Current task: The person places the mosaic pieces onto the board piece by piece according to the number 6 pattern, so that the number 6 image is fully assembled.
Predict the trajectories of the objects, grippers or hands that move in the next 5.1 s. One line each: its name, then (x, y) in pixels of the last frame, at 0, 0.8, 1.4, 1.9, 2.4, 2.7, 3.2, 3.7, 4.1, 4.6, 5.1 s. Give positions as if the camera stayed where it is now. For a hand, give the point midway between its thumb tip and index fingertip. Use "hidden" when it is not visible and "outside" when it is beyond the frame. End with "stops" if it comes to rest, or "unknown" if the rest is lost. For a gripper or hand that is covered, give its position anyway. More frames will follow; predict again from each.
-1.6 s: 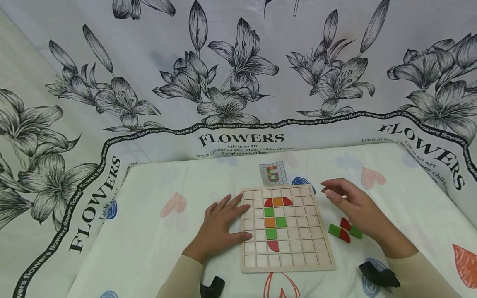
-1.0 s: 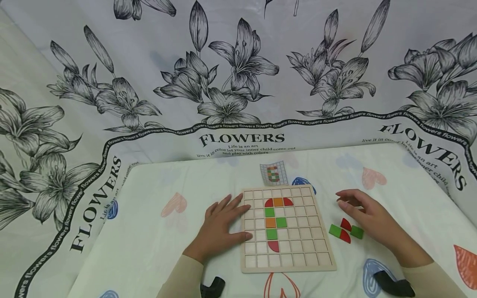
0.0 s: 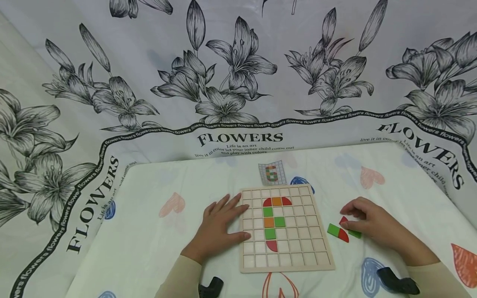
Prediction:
red quarter-circle mosaic piece: (344, 222) (344, 219) (339, 216) (332, 218) (321, 220) (313, 219) (298, 212) (291, 216) (291, 220) stops
right hand: (337, 221) (339, 217) (334, 213) (328, 214) (316, 217) (307, 216) (292, 210) (285, 214) (285, 217) stops

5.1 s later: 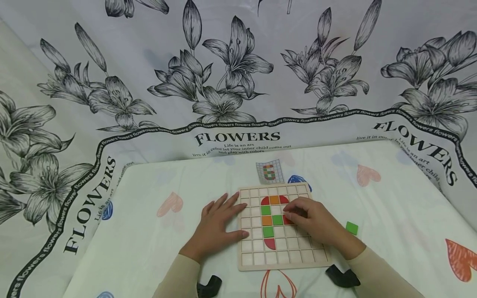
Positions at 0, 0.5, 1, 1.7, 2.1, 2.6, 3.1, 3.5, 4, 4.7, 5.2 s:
green square mosaic piece: (331, 228) (331, 228) (331, 228) (331, 228) (331, 228) (331, 228) (330, 226) (332, 222) (330, 219) (320, 225) (307, 230)
right hand: (281, 215) (282, 209) (290, 198) (306, 194) (317, 198) (323, 205) (322, 226) (323, 224) (324, 218) (315, 224) (303, 230)

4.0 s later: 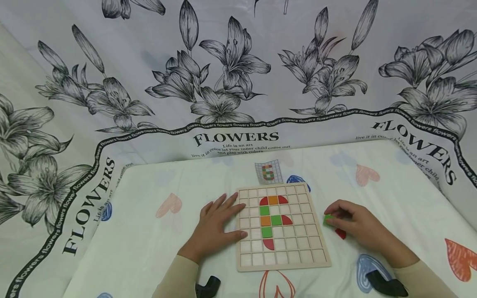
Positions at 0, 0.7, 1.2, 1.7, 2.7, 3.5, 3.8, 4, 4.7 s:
green square mosaic piece: (329, 219) (318, 225) (305, 230) (292, 228) (288, 232) stops
right hand: (322, 218) (313, 224) (301, 230) (289, 226) (283, 228) (283, 226) (285, 219) (288, 215) (302, 204)

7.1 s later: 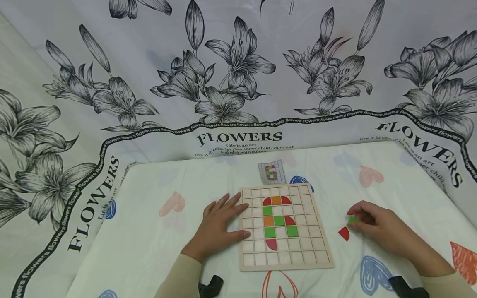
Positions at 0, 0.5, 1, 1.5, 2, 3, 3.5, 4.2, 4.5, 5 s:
green square mosaic piece: (353, 219) (340, 219) (325, 225) (306, 229) (290, 232) (283, 245) stops
right hand: (345, 223) (336, 217) (320, 224) (302, 228) (286, 230) (278, 244) (278, 242) (277, 237) (280, 229) (293, 217)

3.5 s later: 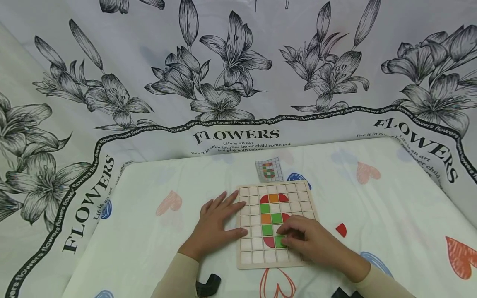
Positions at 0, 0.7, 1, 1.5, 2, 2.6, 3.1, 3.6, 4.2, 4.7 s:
right hand: (276, 240) (275, 235) (277, 227) (290, 215) (302, 206) (320, 200) (335, 208) (332, 224) (334, 231) (333, 227)

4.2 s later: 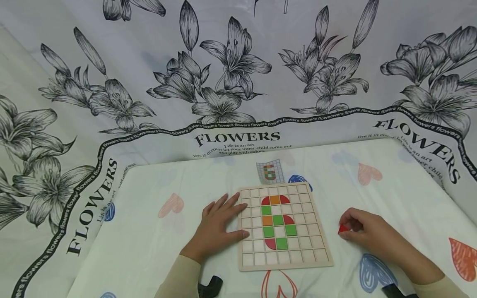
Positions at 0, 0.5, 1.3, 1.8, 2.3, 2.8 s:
red quarter-circle mosaic piece: (343, 228) (341, 225) (325, 229) (309, 236) (296, 240) (292, 243)
right hand: (336, 233) (334, 229) (320, 232) (306, 236) (292, 238) (288, 242)

